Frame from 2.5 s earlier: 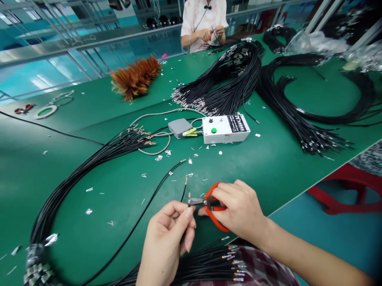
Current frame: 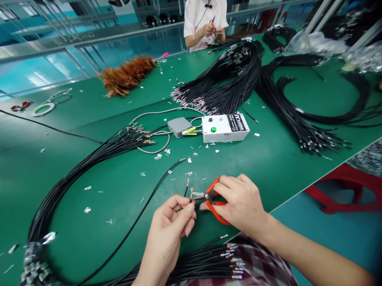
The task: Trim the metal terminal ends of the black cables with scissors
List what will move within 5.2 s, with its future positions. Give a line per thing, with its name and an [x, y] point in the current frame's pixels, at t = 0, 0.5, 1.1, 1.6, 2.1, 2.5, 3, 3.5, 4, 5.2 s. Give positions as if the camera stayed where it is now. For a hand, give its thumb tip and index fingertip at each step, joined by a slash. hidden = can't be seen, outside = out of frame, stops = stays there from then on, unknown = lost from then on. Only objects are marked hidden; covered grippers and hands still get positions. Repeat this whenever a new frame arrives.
red-handled scissors: [211, 199] [212, 198] [220, 186] [223, 187] [221, 186] [210, 196] [209, 196] [206, 195] [221, 186] [228, 190]
black cable with metal terminal: [189, 207] [190, 207] [192, 212] [192, 210] [193, 205] [189, 203] [188, 203] [182, 207] [189, 204] [201, 210]
left hand: [199, 203]/[192, 206] [199, 203]/[192, 208] [197, 209]/[201, 217] [200, 210]/[204, 217] [201, 204]/[198, 216] [197, 201]/[195, 211] [196, 201]/[195, 208] [192, 199]/[192, 205] [196, 201]/[195, 211] [208, 210]/[206, 218]
right hand: [202, 200]/[216, 197] [209, 195]/[222, 195] [197, 201]/[209, 195] [202, 207]/[213, 193] [203, 196]/[216, 192] [203, 199]/[216, 195] [207, 193]/[218, 194] [198, 197]/[211, 193] [199, 196]/[212, 196] [208, 198]/[217, 195]

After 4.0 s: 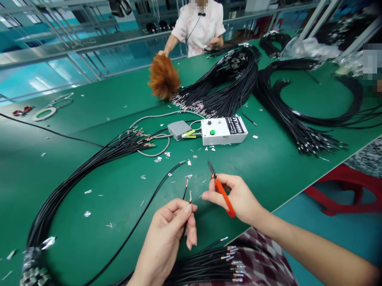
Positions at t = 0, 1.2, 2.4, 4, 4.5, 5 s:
red-handled scissors: [220, 188] [227, 191] [219, 200] [217, 206] stops
black cable with metal terminal: [189, 207] [205, 211] [200, 209] [180, 219] [188, 223] [183, 222]
left hand: [196, 203]/[194, 213] [207, 212]/[205, 220] [198, 210]/[200, 194] [193, 206]/[197, 196] [202, 212]/[207, 195] [196, 207]/[199, 196]
right hand: [199, 198]/[211, 198] [207, 200]/[216, 197] [199, 202]/[211, 203] [207, 208]/[218, 206] unknown

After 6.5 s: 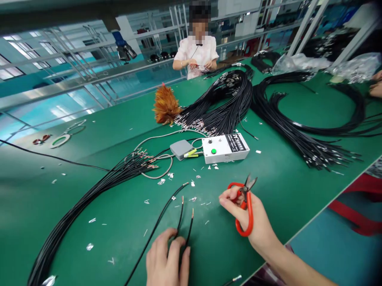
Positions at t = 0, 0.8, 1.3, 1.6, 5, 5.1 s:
red-handled scissors: [245, 200] [247, 203] [242, 215] [237, 224] [229, 230] [229, 231]
black cable with metal terminal: hidden hidden [207, 261] [210, 248] [203, 242] [203, 243]
right hand: [220, 200]/[232, 203] [226, 203]/[235, 204] [223, 222]/[230, 219] [220, 239]/[226, 234] [213, 238]/[214, 234] [213, 238]/[214, 234]

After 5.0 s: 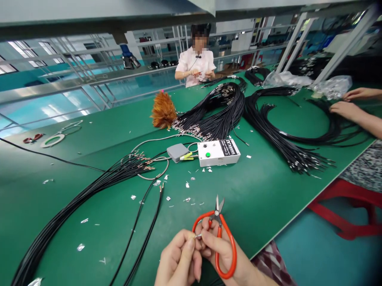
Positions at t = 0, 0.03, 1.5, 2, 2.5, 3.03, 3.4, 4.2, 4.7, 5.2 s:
red-handled scissors: [218, 226] [219, 227] [222, 230] [226, 245] [222, 249] [220, 249] [230, 250] [217, 252] [230, 254] [226, 254]
black cable with metal terminal: [195, 238] [195, 239] [191, 238] [188, 234] [193, 235] [193, 235] [185, 235] [190, 241] [192, 240] [193, 246]
left hand: [197, 234]/[200, 251] [197, 234]/[200, 251] [197, 237]/[200, 248] [193, 231]/[197, 243] [197, 232]/[200, 247] [200, 235]/[200, 250] [192, 234]/[195, 247] [196, 238]/[198, 252] [196, 237]/[198, 251] [202, 246]/[204, 257]
right hand: [204, 233]/[205, 231] [204, 233]/[205, 231] [199, 227]/[211, 228] [210, 254]/[227, 250] [203, 259]/[230, 255] [199, 257]/[230, 254] [211, 261]/[238, 257] [198, 264]/[226, 256] [211, 269]/[238, 262] [207, 267]/[234, 261]

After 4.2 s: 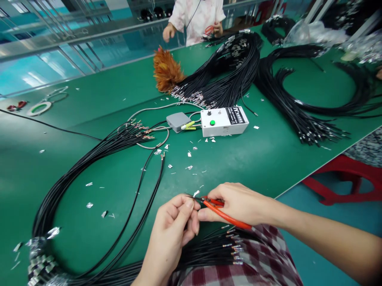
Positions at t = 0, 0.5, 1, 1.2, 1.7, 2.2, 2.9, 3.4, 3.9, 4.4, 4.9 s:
red-handled scissors: [218, 210] [229, 212] [226, 212] [228, 212] [221, 204] [225, 191] [222, 183] [218, 182] [213, 186] [209, 189] [202, 195]
black cable with metal terminal: [192, 200] [193, 200] [195, 205] [193, 205] [201, 214] [206, 218] [192, 192] [191, 191] [188, 193] [176, 195] [177, 197]
left hand: [198, 198]/[199, 210] [198, 197]/[200, 209] [204, 205]/[205, 214] [200, 204]/[202, 213] [217, 211]/[212, 235] [208, 218]/[213, 226] [198, 190]/[200, 198] [195, 190]/[195, 195] [192, 191]/[190, 180] [179, 190]/[186, 184] [180, 192]/[187, 183]
right hand: [199, 218]/[225, 213] [212, 222]/[236, 217] [207, 221]/[233, 217] [213, 219]/[239, 216] [217, 209]/[218, 208] [219, 225]/[220, 211] [202, 189]/[213, 185] [196, 186]/[208, 184] [192, 186]/[205, 186] [194, 192]/[206, 191] [190, 199]/[206, 196]

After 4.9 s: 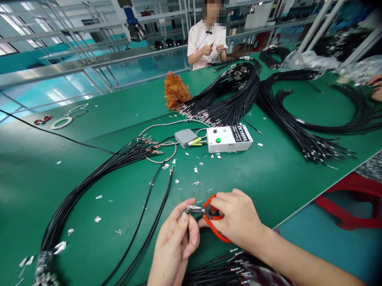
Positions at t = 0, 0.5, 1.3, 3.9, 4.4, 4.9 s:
red-handled scissors: [210, 214] [211, 214] [209, 213] [237, 187] [234, 203] [228, 207]
black cable with metal terminal: [186, 214] [188, 215] [186, 212] [168, 212] stops
black cable with metal terminal: hidden hidden hidden hidden [210, 231] [205, 220]
right hand: [198, 217]/[214, 214] [199, 220]/[217, 217] [199, 215]/[214, 215] [232, 173]/[230, 190] [221, 205]/[224, 215] [212, 210]/[214, 213]

